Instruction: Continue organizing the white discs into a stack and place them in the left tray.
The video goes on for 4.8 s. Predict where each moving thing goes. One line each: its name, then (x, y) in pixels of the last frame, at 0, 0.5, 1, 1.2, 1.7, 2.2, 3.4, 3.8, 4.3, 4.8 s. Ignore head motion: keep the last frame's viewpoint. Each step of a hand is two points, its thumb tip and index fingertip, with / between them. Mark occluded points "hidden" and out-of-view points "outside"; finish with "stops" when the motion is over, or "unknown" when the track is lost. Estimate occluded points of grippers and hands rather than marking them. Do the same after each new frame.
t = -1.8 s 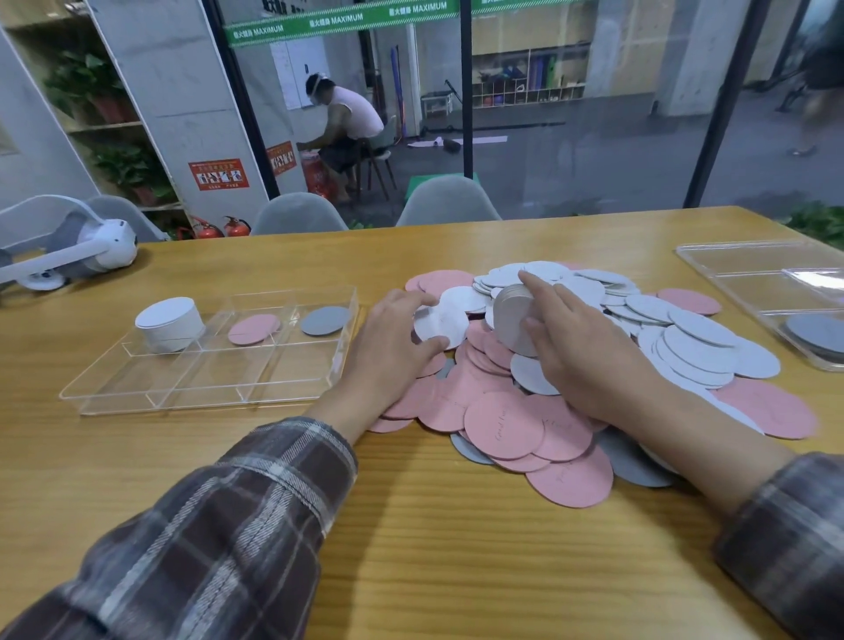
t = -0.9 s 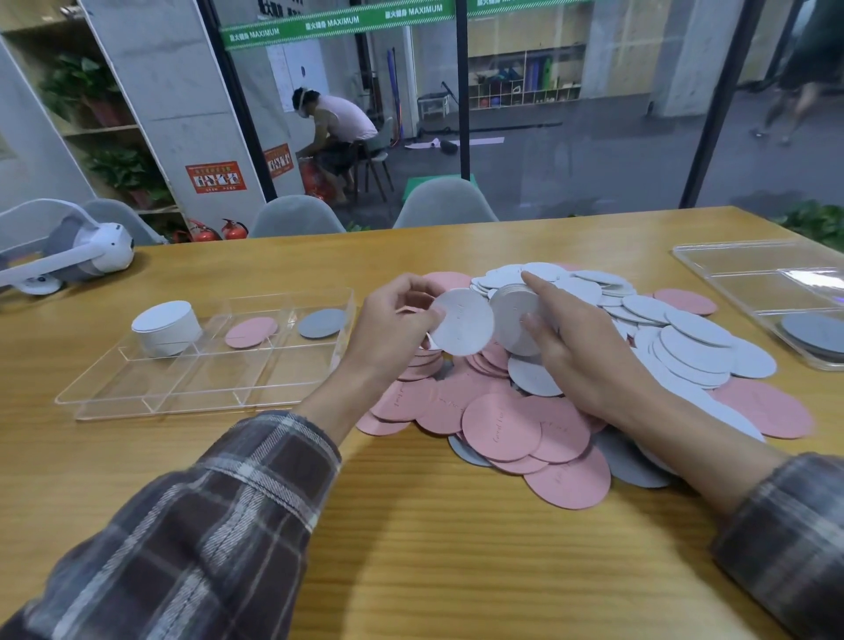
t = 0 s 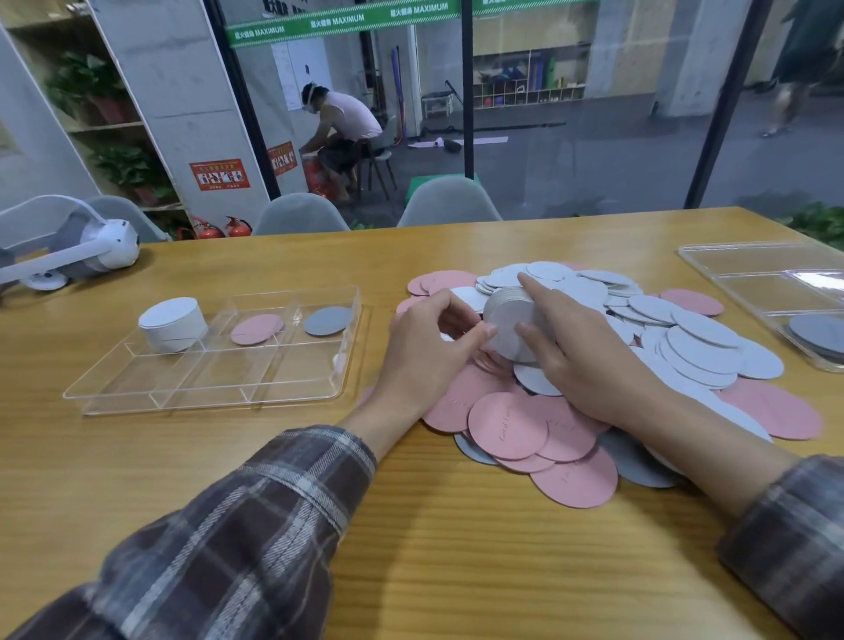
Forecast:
stack of small white discs: (509, 323) (519, 315) (525, 304) (515, 302) (548, 312) (550, 313) (540, 319) (544, 312) stops
small white disc: hidden (442, 327) (500, 331) (508, 331) hidden hidden hidden hidden hidden hidden
small white disc: (467, 298) (467, 298) (467, 298) (467, 298) (467, 298) (466, 304) (536, 325) hidden hidden hidden
left hand: (489, 328)/(474, 325) (439, 325)/(434, 302) (473, 319)/(472, 311) (485, 322)/(478, 319) (461, 307)/(459, 293) (482, 313)/(458, 293) (518, 334)/(505, 305) (476, 309)/(478, 294) (493, 310)/(485, 286) (455, 310)/(462, 271)
right hand: (523, 325)/(520, 275) (536, 320)/(533, 269) (537, 309)/(529, 273) (526, 309)/(520, 275) (566, 314)/(556, 268) (567, 314)/(557, 270) (545, 322)/(546, 277) (566, 320)/(552, 275) (568, 315)/(557, 273) (564, 309)/(561, 266)

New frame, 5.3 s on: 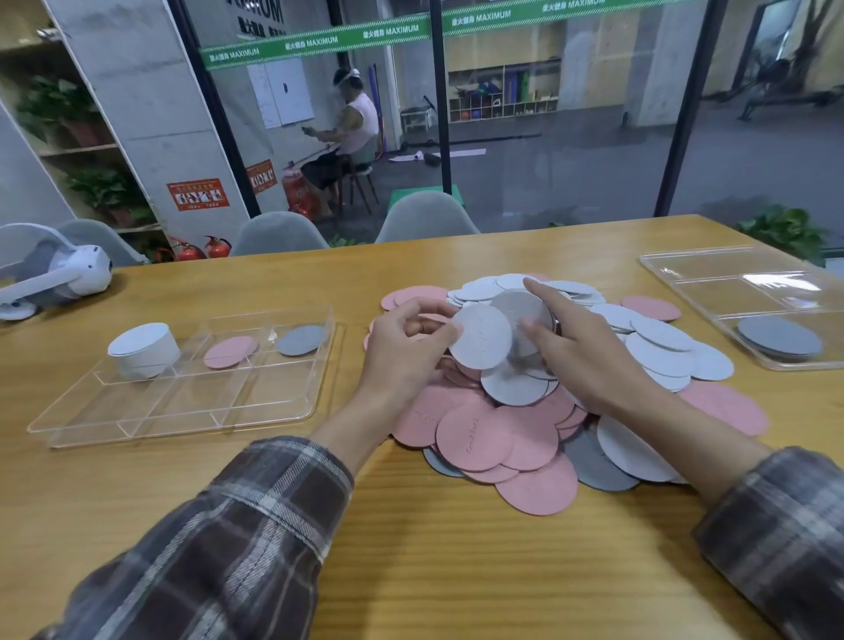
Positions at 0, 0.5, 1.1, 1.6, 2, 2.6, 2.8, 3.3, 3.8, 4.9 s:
stack of small white discs: (522, 317) (501, 332) (521, 322) (528, 323) (522, 318) (525, 318) (529, 322) (539, 315) (518, 318) (538, 317)
small white disc: (480, 337) (499, 335) hidden hidden hidden hidden hidden hidden hidden hidden
small white disc: (513, 383) (513, 383) (512, 380) (469, 363) (502, 351) hidden hidden hidden hidden hidden
small white disc: hidden hidden hidden (530, 379) (530, 379) (530, 379) (527, 372) (516, 367) (511, 352) hidden
small white disc: hidden hidden hidden hidden hidden hidden hidden (536, 388) (536, 388) (520, 374)
left hand: (455, 329)/(456, 319) (475, 338)/(465, 338) (517, 389)/(495, 357) (457, 339)/(465, 333) (471, 345)/(465, 336) (508, 359)/(491, 353) (527, 381)/(505, 347) (481, 362)/(488, 353) (477, 350)/(475, 346) (501, 379)/(501, 352)
right hand: (528, 317)/(524, 276) (507, 327)/(502, 294) (533, 320)/(531, 280) (539, 317)/(536, 279) (532, 319)/(521, 286) (536, 322)/(536, 272) (538, 324)/(538, 276) (553, 307)/(554, 268) (533, 319)/(511, 289) (550, 312)/(548, 271)

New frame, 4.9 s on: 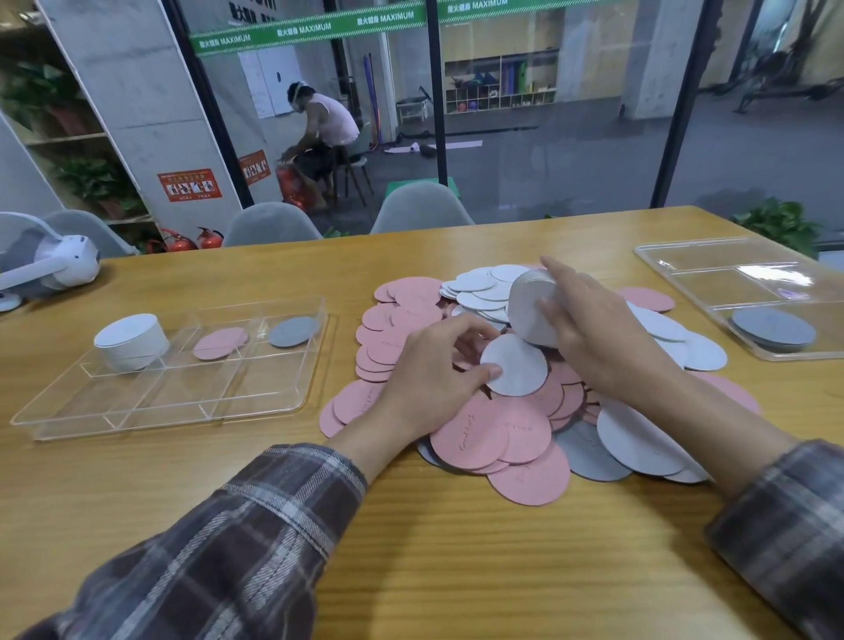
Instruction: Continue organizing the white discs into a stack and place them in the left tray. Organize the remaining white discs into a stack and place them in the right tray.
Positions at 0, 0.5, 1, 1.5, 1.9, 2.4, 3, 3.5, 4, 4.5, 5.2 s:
stack of small white discs: (531, 307) (520, 310) (501, 334) (497, 329) (499, 329) (504, 334) (400, 328) (207, 334) (85, 356) (97, 375) (105, 375)
small white disc: (513, 364) (489, 347) (500, 342) hidden hidden hidden hidden hidden hidden hidden hidden
left hand: (494, 370)/(494, 342) (470, 334)/(477, 321) (483, 330)/(470, 321) (477, 337)/(473, 307) (477, 337)/(468, 298) (476, 341)/(482, 313) (377, 319)/(380, 307) (178, 325)/(188, 324) (58, 348)/(67, 351) (65, 365)/(85, 372) (58, 346)/(71, 354)
right hand: (544, 302)/(542, 260) (534, 307)/(526, 267) (499, 332)/(502, 281) (512, 335)/(519, 287) (509, 337)/(517, 285) (517, 341)/(514, 318) (414, 318)/(417, 306) (223, 319)/(237, 317) (113, 340)/(127, 347) (115, 350)/(138, 351) (120, 333)/(138, 319)

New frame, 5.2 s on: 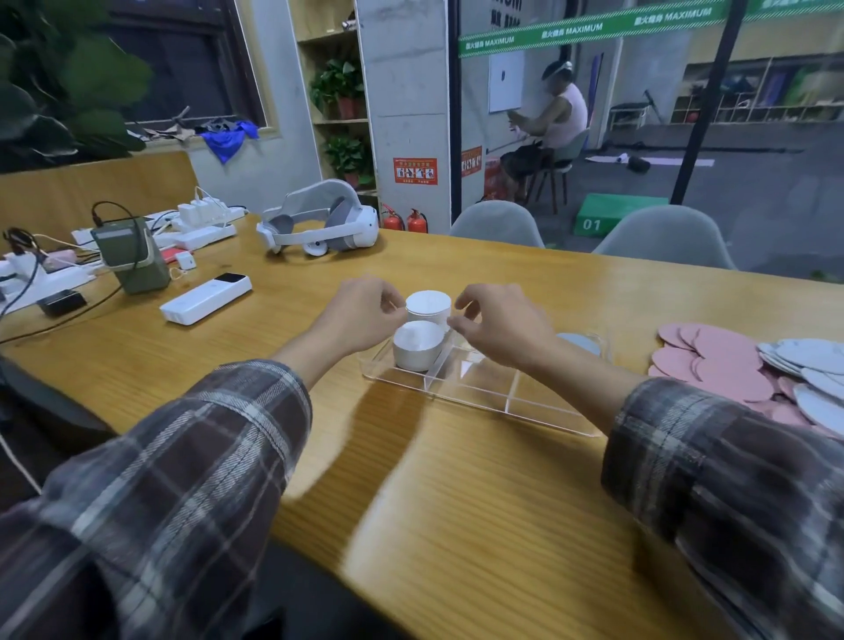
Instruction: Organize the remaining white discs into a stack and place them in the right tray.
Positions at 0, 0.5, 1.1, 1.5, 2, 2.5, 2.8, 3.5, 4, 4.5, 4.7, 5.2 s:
left hand: (402, 308)/(404, 316) (667, 330)/(667, 318) outside outside outside outside outside outside outside outside outside outside
right hand: (450, 311)/(457, 301) (712, 344)/(712, 336) outside outside outside outside outside outside outside outside outside outside

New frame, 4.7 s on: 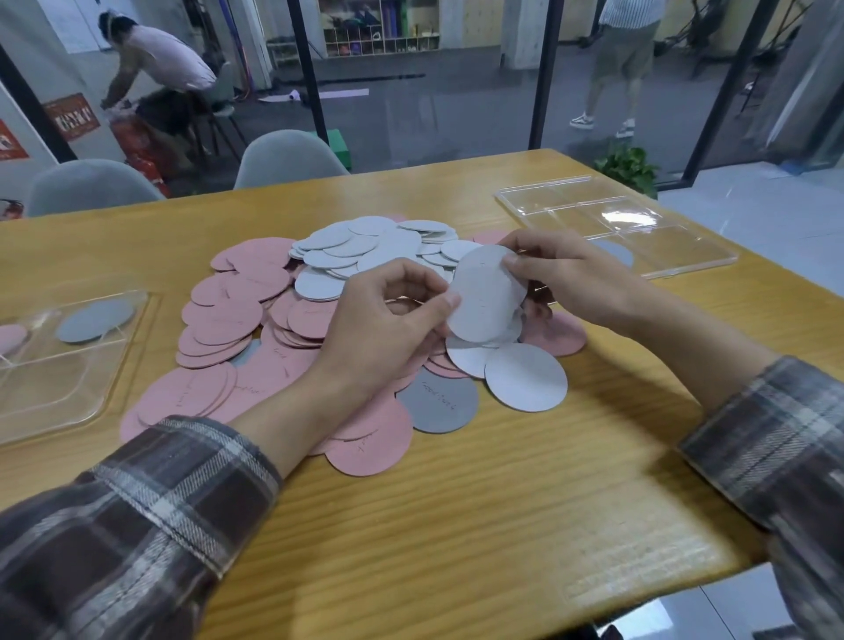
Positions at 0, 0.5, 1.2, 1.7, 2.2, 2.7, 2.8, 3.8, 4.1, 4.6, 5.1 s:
stack of large white discs: (494, 269) (482, 293) (498, 276) (498, 277) (481, 287) (498, 261) (503, 259) (484, 283) (473, 290) (488, 270) (492, 275)
large white disc: (526, 377) (526, 377) (514, 371) (457, 296) (467, 286) hidden hidden hidden hidden hidden hidden
large white disc: hidden hidden hidden (491, 329) (491, 329) (491, 329) (487, 322) (464, 289) (467, 289) hidden hidden
left hand: (452, 301)/(441, 301) (450, 296)/(430, 300) (507, 379)/(503, 333) (438, 295)/(433, 263) (434, 289)/(425, 288) (475, 321)/(460, 310) (490, 338)/(470, 318) (436, 290)/(436, 268) (439, 288)/(426, 281) (463, 303)/(446, 291) (479, 326)/(471, 318)
right hand: (509, 258)/(494, 275) (488, 274)/(483, 284) (509, 256)/(500, 261) (506, 259)/(492, 279) (498, 256)/(492, 285) (511, 248)/(506, 260) (516, 244)/(505, 248) (489, 254)/(478, 279) (476, 279)/(474, 285) (498, 260)/(492, 260) (501, 264)/(493, 253)

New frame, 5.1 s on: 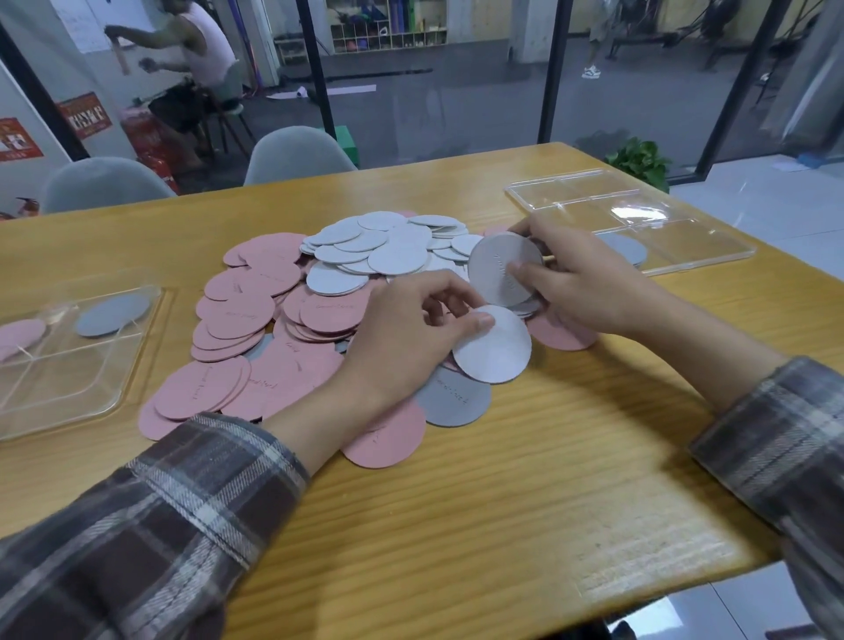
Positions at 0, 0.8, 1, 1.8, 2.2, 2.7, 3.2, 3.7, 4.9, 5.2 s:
stack of large white discs: (504, 269) (509, 255) (500, 272) (544, 237) (559, 230) (540, 246) (526, 254) (518, 246) (521, 254) (519, 244)
large white disc: (492, 344) (478, 296) (476, 286) hidden hidden hidden hidden hidden hidden hidden
large white disc: hidden hidden hidden (516, 284) (516, 284) (500, 292) (488, 312) (482, 304) hidden hidden
large white disc: hidden hidden hidden hidden hidden hidden hidden (513, 323) (490, 305) (484, 284)
left hand: (491, 320)/(484, 312) (453, 298)/(459, 272) (452, 287)/(440, 262) (497, 295)/(486, 277) (526, 300)/(504, 281) (505, 338)/(469, 326) (486, 315)/(467, 284) (456, 289)/(453, 282) (484, 319)/(479, 295) (449, 300)/(462, 269)
right hand: (513, 258)/(505, 247) (524, 249)/(511, 249) (511, 255)/(490, 265) (559, 223)/(549, 210) (576, 215)/(568, 206) (553, 226)/(545, 221) (535, 234)/(528, 234) (535, 226)/(521, 236) (534, 244)/(518, 223) (529, 237)/(513, 234)

